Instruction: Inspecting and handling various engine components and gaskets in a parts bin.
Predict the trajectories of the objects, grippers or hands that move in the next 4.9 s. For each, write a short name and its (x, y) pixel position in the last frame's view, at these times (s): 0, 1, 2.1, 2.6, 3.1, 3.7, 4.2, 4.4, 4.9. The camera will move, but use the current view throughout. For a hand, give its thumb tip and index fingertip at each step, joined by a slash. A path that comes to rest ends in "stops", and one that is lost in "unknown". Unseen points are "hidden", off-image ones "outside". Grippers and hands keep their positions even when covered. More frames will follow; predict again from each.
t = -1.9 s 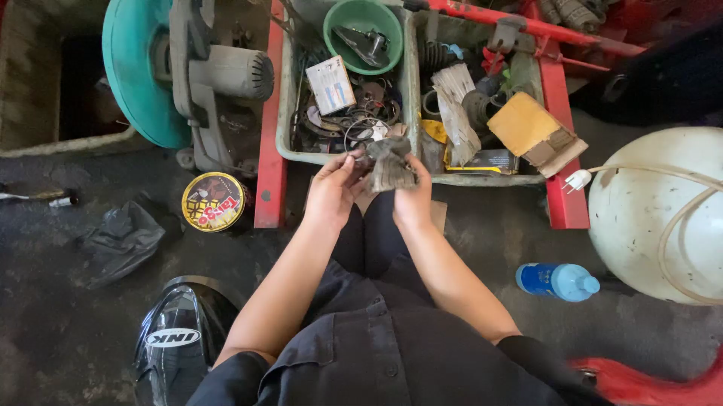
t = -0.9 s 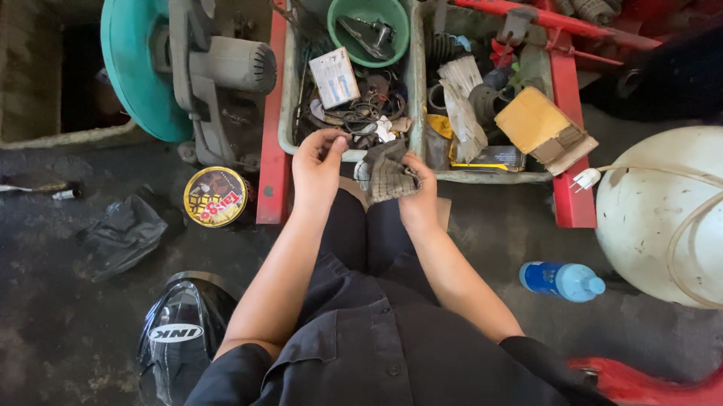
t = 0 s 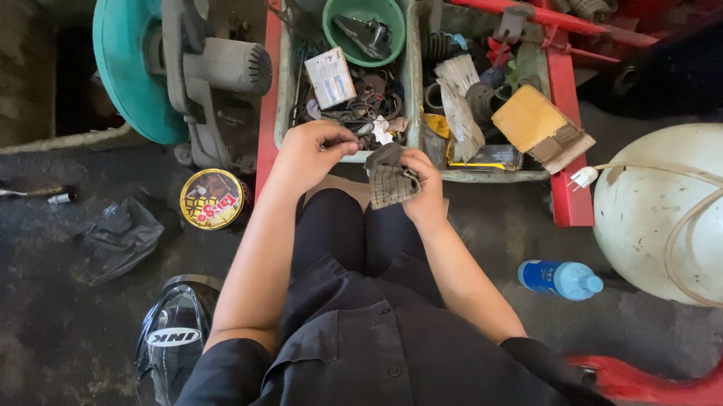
dirty checked rag: (391, 177) (392, 174) (374, 182) (391, 173) (393, 171) (397, 166) (428, 149) (435, 150) (395, 166)
thin metal ring: (374, 156) (367, 150) (363, 152) (368, 148) (371, 152) (365, 156) (373, 151) (357, 145) (369, 143)
left hand: (352, 148)/(352, 140) (345, 148)/(346, 130) (340, 142)/(345, 137) (346, 149)/(348, 130) (352, 150)/(354, 142) (348, 149)/(349, 143) (352, 152)/(353, 143) (333, 142)/(335, 136) (349, 150)/(351, 146)
right hand: (390, 179)/(397, 162) (398, 182)/(402, 161) (382, 187)/(389, 167) (395, 181)/(396, 159) (397, 173)/(405, 154) (412, 161)/(409, 154) (440, 145)/(439, 132) (457, 146)/(458, 131) (400, 181)/(417, 155)

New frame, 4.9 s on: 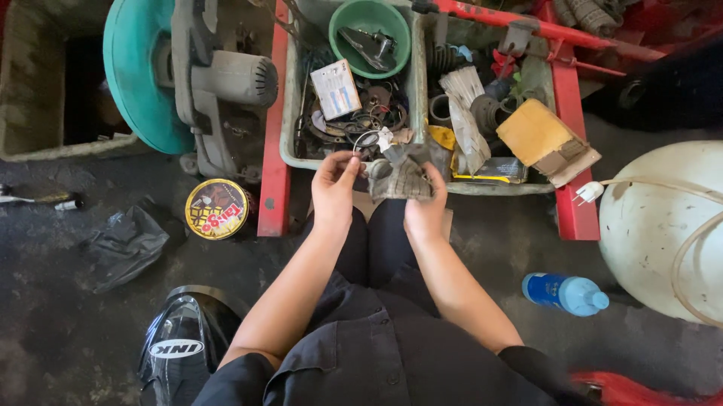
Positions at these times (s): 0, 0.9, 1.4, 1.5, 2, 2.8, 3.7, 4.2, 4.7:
thin metal ring: (375, 153) (377, 149) (383, 154) (380, 152) (379, 158) (353, 112) (351, 72) hidden hidden
thin dark gasket ring: hidden hidden hidden hidden hidden hidden hidden (384, 128) (367, 136)
left hand: (355, 160)/(357, 156) (375, 179)/(375, 176) (359, 160)/(366, 155) (362, 161)/(368, 155) (369, 157)/(372, 152) (348, 121)/(347, 118) (358, 77)/(351, 76) (378, 128)/(372, 128) (356, 136)/(356, 138)
right hand: (405, 189)/(423, 164) (405, 179)/(415, 163) (406, 178)/(415, 161) (407, 175)/(419, 157) (389, 177)/(392, 159) (397, 174)/(407, 161) (405, 174)/(418, 158) (410, 182)/(423, 173) (411, 177)/(419, 168)

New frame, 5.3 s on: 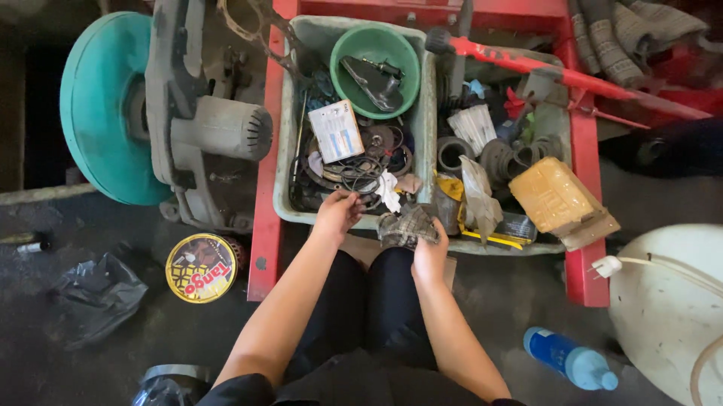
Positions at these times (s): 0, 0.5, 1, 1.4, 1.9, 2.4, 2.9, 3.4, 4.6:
dirty checked rag: (407, 227) (400, 226) (403, 238) (407, 261) (398, 266) (398, 261) (399, 258) (392, 263) (397, 258)
thin dark gasket ring: (368, 189) (371, 219) (371, 234) (379, 268) (373, 244) (375, 243) (376, 250) (380, 242) (369, 257)
left hand: (353, 195)/(353, 197) (349, 225)/(350, 223) (352, 237)/(353, 236) (360, 261)/(356, 254) (350, 240)/(351, 236) (357, 264)/(359, 263) (352, 249)/(355, 240) (357, 251)/(354, 248) (349, 250)/(351, 238)
right hand: (418, 227)/(427, 214) (405, 234)/(411, 214) (410, 243)/(420, 224) (408, 265)/(422, 251) (398, 270)/(411, 262) (395, 263)/(400, 250) (400, 260)/(407, 243) (395, 265)/(400, 252) (400, 256)/(404, 241)

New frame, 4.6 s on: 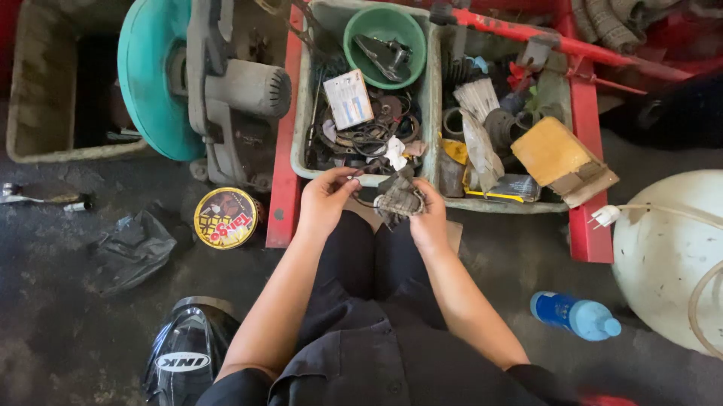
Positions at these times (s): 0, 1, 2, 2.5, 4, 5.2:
dirty checked rag: (399, 198) (398, 199) (405, 202) (399, 199) (375, 195) (383, 193)
thin dark gasket ring: (373, 189) (379, 187) (379, 182) (380, 181) (362, 83) (375, 76)
left hand: (355, 182)/(357, 172) (358, 185)/(361, 176) (359, 181)/(361, 159) (360, 181)/(361, 175) (357, 86)/(354, 87) (388, 112)/(386, 106)
right hand: (401, 197)/(405, 183) (398, 200)/(401, 186) (410, 204)/(417, 187) (408, 199)/(417, 183) (383, 190)/(391, 181) (398, 197)/(412, 186)

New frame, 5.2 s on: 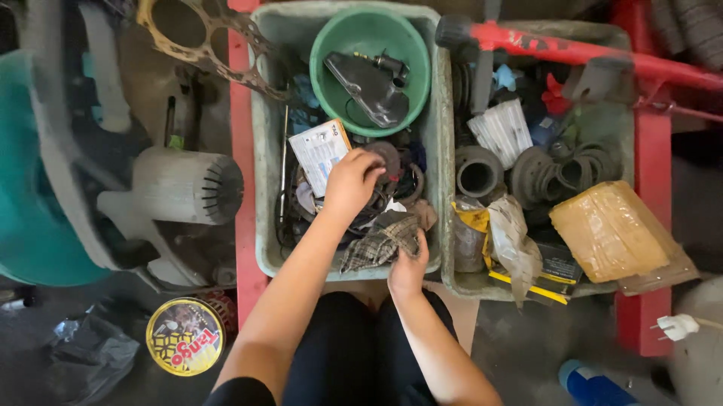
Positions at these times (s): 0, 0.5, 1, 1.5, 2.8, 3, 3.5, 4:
dirty checked rag: (382, 239) (385, 241) (383, 243) (389, 239) (410, 359) (403, 339) (390, 338) (401, 321)
thin black rubber O-ring: (382, 173) (389, 167) (386, 167) (366, 204) (350, 387) (346, 376) (362, 362) (344, 342)
left hand: (381, 171)/(379, 163) (390, 162)/(385, 152) (393, 158)/(388, 149) (352, 227)/(346, 219) (308, 361)/(326, 363) (296, 350)/(316, 355) (324, 347)/(340, 348) (296, 325)/(312, 331)
right hand: (400, 245)/(416, 228) (397, 247)/(411, 229) (396, 245)/(412, 229) (400, 253)/(412, 230) (432, 353)/(435, 333) (420, 338)/(426, 310) (391, 338)/(400, 318) (408, 322)/(418, 299)

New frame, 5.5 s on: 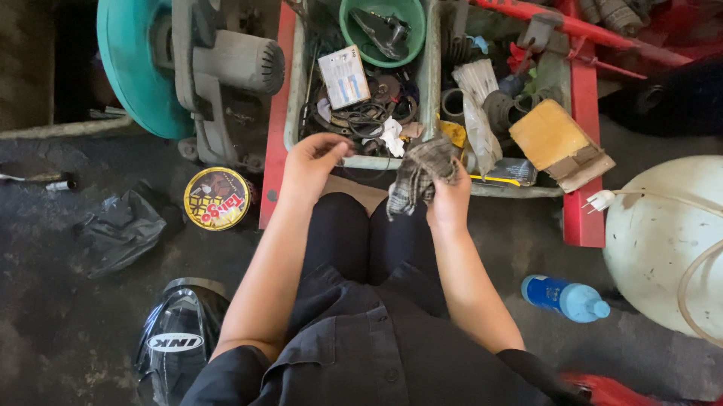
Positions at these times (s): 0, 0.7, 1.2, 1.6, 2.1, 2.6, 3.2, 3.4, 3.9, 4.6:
dirty checked rag: (421, 173) (394, 183) (441, 160) (385, 180) (417, 169) (407, 174) (420, 171) (397, 184) (399, 172) (390, 165)
thin black rubber O-ring: (365, 160) (382, 151) (375, 137) (379, 157) (369, 153) (381, 162) (374, 161) (377, 157) (364, 121) (366, 72)
left hand: (344, 147)/(348, 143) (363, 160)/(366, 156) (347, 146)/(350, 143) (359, 155)/(362, 152) (345, 152)/(348, 151) (357, 166)/(360, 163) (350, 158)/(353, 156) (355, 154)/(357, 152) (345, 121)/(347, 120) (361, 72)/(358, 73)
right hand: (428, 166)/(432, 152) (395, 183)/(407, 166) (446, 157)/(458, 146) (391, 185)/(404, 160) (418, 171)/(429, 148) (408, 174)/(419, 153) (420, 162)/(425, 148) (404, 181)/(413, 159) (405, 168)/(409, 151) (397, 160)/(405, 150)

